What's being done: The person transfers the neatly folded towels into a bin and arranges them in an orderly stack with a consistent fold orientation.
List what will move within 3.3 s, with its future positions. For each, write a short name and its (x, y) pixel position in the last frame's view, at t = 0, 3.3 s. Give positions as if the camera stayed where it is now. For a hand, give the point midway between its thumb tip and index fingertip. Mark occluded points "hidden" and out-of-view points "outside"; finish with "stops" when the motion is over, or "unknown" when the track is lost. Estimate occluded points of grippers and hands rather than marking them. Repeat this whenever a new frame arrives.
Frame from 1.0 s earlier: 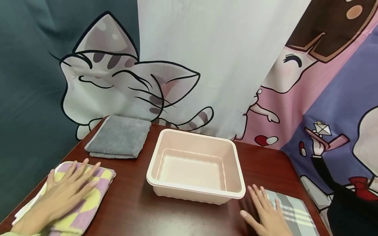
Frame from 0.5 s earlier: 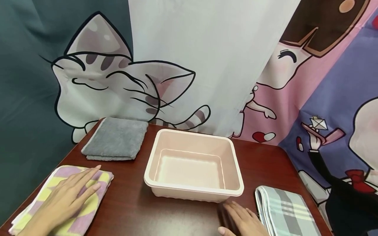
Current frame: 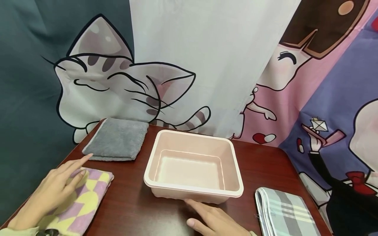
gray folded towel: (116, 140) (109, 150)
left hand: (85, 164) (79, 160)
right hand: (187, 212) (128, 159)

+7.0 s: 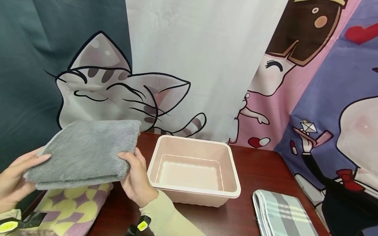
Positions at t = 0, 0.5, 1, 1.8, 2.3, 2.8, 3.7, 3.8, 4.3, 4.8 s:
gray folded towel: (90, 153) (109, 150) (138, 148) (179, 151) (194, 154) (194, 159) (192, 166) (193, 165) (191, 167) (190, 167)
left hand: (48, 149) (71, 150) unknown
right hand: (118, 148) (139, 146) (165, 147) (203, 155) (215, 154) (212, 163) (209, 174) (210, 174) (219, 165) (238, 170)

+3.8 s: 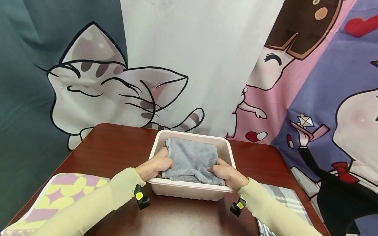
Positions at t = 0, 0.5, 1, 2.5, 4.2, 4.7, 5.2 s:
green and gray plaid towel: (285, 205) (285, 205) (285, 205) (285, 205) (276, 206) (278, 209) (280, 210)
left hand: (170, 162) (169, 147) (147, 151) (187, 211) (253, 208) (267, 212) (272, 209)
right hand: (209, 170) (218, 161) (237, 166) (302, 205) unknown

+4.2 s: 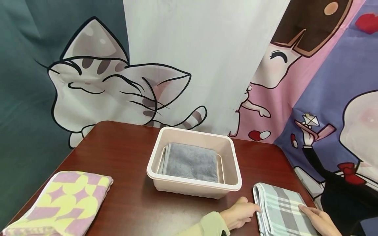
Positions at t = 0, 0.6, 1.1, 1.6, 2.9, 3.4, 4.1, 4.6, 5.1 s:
green and gray plaid towel: (283, 210) (286, 214) (287, 214) (286, 209) (293, 197) (274, 183) (237, 163) (211, 155) (200, 155)
left hand: (257, 209) (270, 213) (276, 211) (276, 207) (276, 190) (256, 176) (216, 155) (191, 148) (182, 150)

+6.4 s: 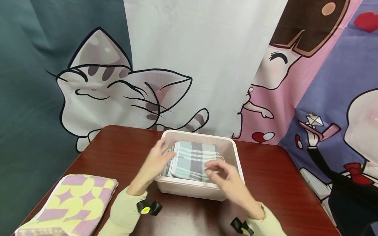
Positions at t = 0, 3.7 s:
purple and yellow patterned towel: (72, 206) (82, 193)
right hand: (204, 171) (103, 196)

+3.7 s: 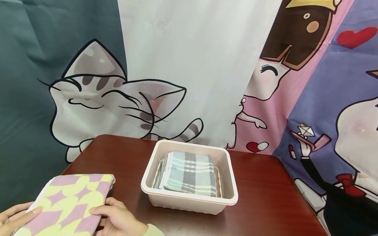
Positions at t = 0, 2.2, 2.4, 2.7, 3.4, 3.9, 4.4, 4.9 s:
purple and yellow patterned towel: (68, 205) (88, 189) (95, 188) (108, 181) (145, 168) (175, 160) (192, 161) (192, 164)
right hand: (91, 208) (116, 185) (123, 182) (136, 174) (169, 163) (196, 160) (211, 160) (212, 163)

